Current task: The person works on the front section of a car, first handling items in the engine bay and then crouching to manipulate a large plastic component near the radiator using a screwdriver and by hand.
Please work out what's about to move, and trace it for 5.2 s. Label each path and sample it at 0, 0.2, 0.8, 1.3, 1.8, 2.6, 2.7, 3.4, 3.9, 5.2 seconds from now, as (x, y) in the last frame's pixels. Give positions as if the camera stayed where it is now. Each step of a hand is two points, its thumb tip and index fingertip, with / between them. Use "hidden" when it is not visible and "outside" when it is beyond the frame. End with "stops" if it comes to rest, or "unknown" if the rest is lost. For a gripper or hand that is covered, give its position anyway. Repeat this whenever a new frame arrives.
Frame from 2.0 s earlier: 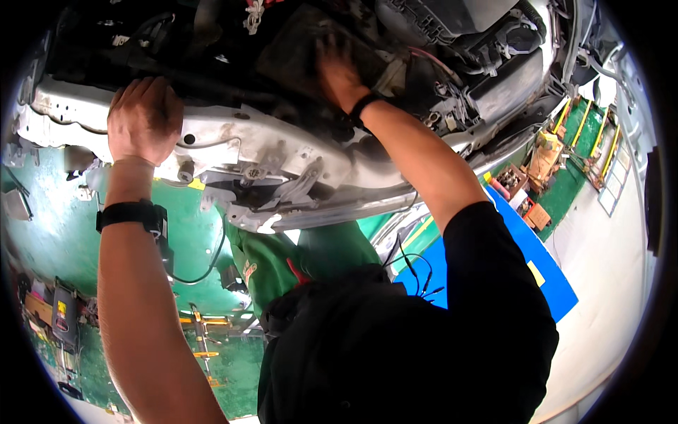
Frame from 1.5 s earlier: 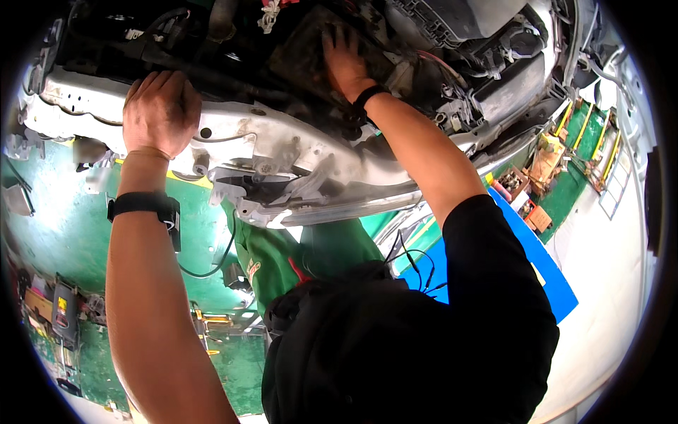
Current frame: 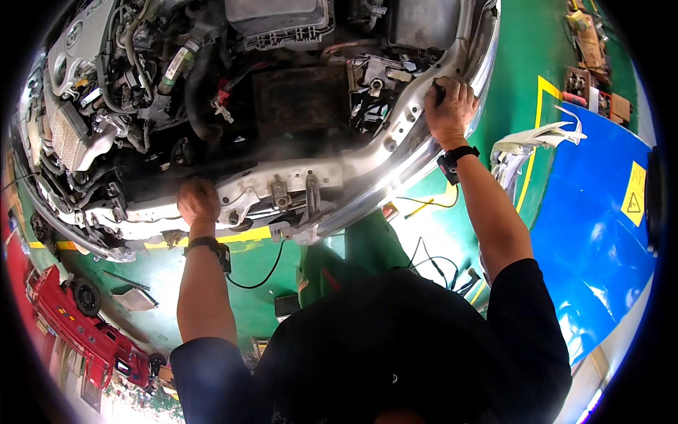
left hand: (203, 180)/(203, 184) (204, 180)/(203, 185) (203, 180)/(202, 186) (203, 179)/(202, 185) (205, 180)/(204, 183) (205, 178)/(205, 181) (207, 175)/(206, 177) (210, 159)/(195, 144) (224, 168)/(213, 164) (408, 280)/(409, 270)
right hand: (433, 88)/(441, 80) (432, 89)/(440, 82) (432, 89)/(440, 80) (433, 88)/(441, 79) (434, 89)/(443, 80) (435, 90)/(444, 81) (443, 92)/(451, 84) (461, 373)/(462, 370) (370, 384)/(369, 382) (236, 382)/(235, 380)

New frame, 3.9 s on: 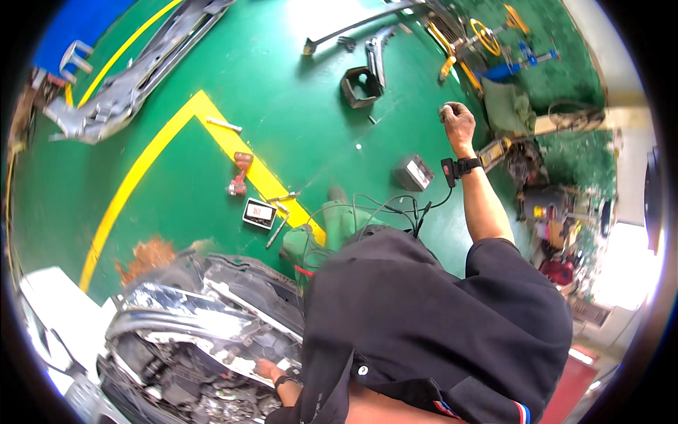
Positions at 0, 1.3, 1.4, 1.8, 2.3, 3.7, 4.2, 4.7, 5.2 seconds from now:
left hand: (254, 359)/(259, 361) (246, 165)/(239, 168) (250, 171)/(242, 175) (237, 186)/(234, 197) (304, 152)/(291, 154) (467, 147)/(470, 149) (486, 204)/(488, 207) (491, 271)/(491, 274) (482, 300)/(480, 305)
right hand: (447, 105)/(444, 105) (479, 284)/(477, 283) (478, 290)/(476, 288) (482, 264)/(480, 263) (492, 254)/(490, 252) (349, 317)/(347, 312) (354, 325)/(352, 319) (382, 320)/(379, 316) (386, 331)/(384, 327)

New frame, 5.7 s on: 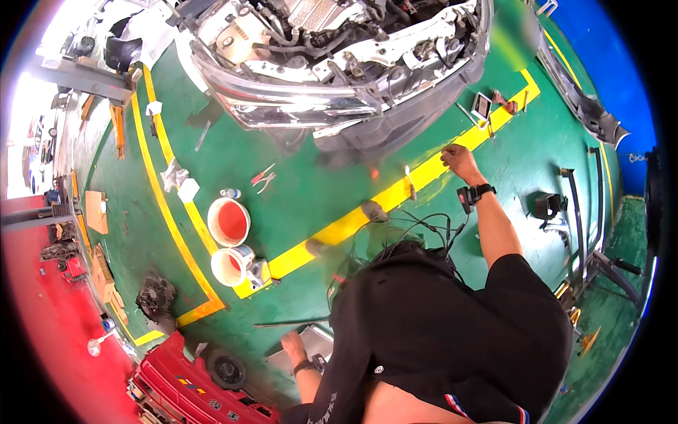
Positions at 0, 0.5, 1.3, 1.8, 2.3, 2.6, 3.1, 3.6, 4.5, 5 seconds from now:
black ribbed plastic splash shield: (387, 136) (387, 136) (387, 136) (387, 136) (369, 151) (368, 144) (361, 143) stops
left hand: (290, 331)/(292, 336) (230, 280)/(228, 284) (265, 189)/(264, 188) (315, 168)/(315, 172) (331, 153)/(334, 155) (331, 149)/(335, 150) (326, 148)/(330, 145) stops
right hand: (444, 153)/(443, 153) (440, 215)/(439, 215) (356, 194)/(357, 195) (345, 172)/(346, 175) (360, 154)/(361, 158) (353, 156)/(355, 164) (369, 161)/(378, 165) (381, 145)/(375, 146) stops

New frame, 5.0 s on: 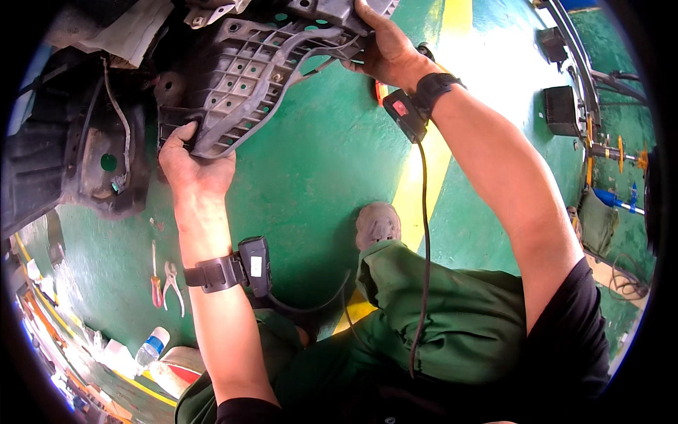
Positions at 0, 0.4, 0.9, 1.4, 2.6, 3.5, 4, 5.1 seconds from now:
black ribbed plastic splash shield: (286, 51) (278, 49) (279, 46) (274, 41) (279, 55) (268, 60) (281, 58) (348, 13)
left hand: (193, 119)/(201, 108) (188, 119)/(200, 105) (189, 116)/(204, 103) (191, 116)/(202, 104) (192, 120)/(199, 110) (192, 124)/(201, 109) (194, 136)/(207, 120) (192, 153)/(200, 148)
right hand: outside/(338, 15) outside/(338, 13) outside/(332, 13) outside/(338, 7) outside/(315, 9) outside/(326, 11) (356, 10)/(341, 25) (342, 30)/(322, 31)

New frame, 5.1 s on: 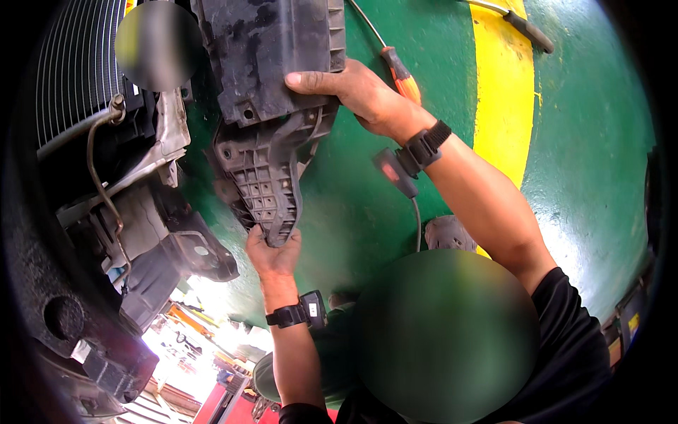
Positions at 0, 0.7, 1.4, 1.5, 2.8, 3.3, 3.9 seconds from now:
black ribbed plastic splash shield: (273, 79) (259, 92) (261, 99) (263, 94) (251, 116) (231, 109) (229, 106)
left hand: (257, 222)/(262, 213) (242, 223)/(247, 209) (245, 227)/(250, 213) (246, 222)/(251, 209) (235, 237)/(239, 219) (216, 232)/(217, 219) (214, 233)/(217, 217)
right hand: (293, 84)/(285, 76) (288, 79)/(278, 79) (295, 69)/(281, 74) (296, 68)/(283, 74) (282, 72)/(265, 81) (247, 90)/(242, 102) (240, 89)/(233, 100)

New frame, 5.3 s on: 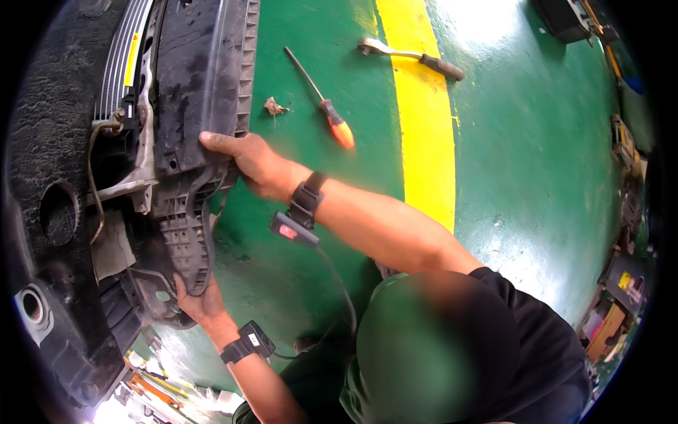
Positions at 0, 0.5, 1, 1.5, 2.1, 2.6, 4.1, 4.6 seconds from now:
black ribbed plastic splash shield: (201, 106) (202, 132) (196, 165) (192, 215) (185, 238) (177, 219) (219, 160) (230, 182)
left hand: (171, 276)/(173, 259) (177, 272)/(179, 253) (174, 270)/(177, 246) (161, 278)/(173, 241) (164, 305)/(166, 245) (188, 254)/(183, 220) (184, 257)/(186, 235) (182, 262)/(183, 247)
right hand: (202, 139)/(195, 153) (230, 136)/(223, 145) (201, 201)/(200, 207) (187, 201)/(186, 204) (179, 204)/(177, 205) (185, 194)/(192, 198) (203, 222)/(206, 212) (211, 231)/(209, 224)

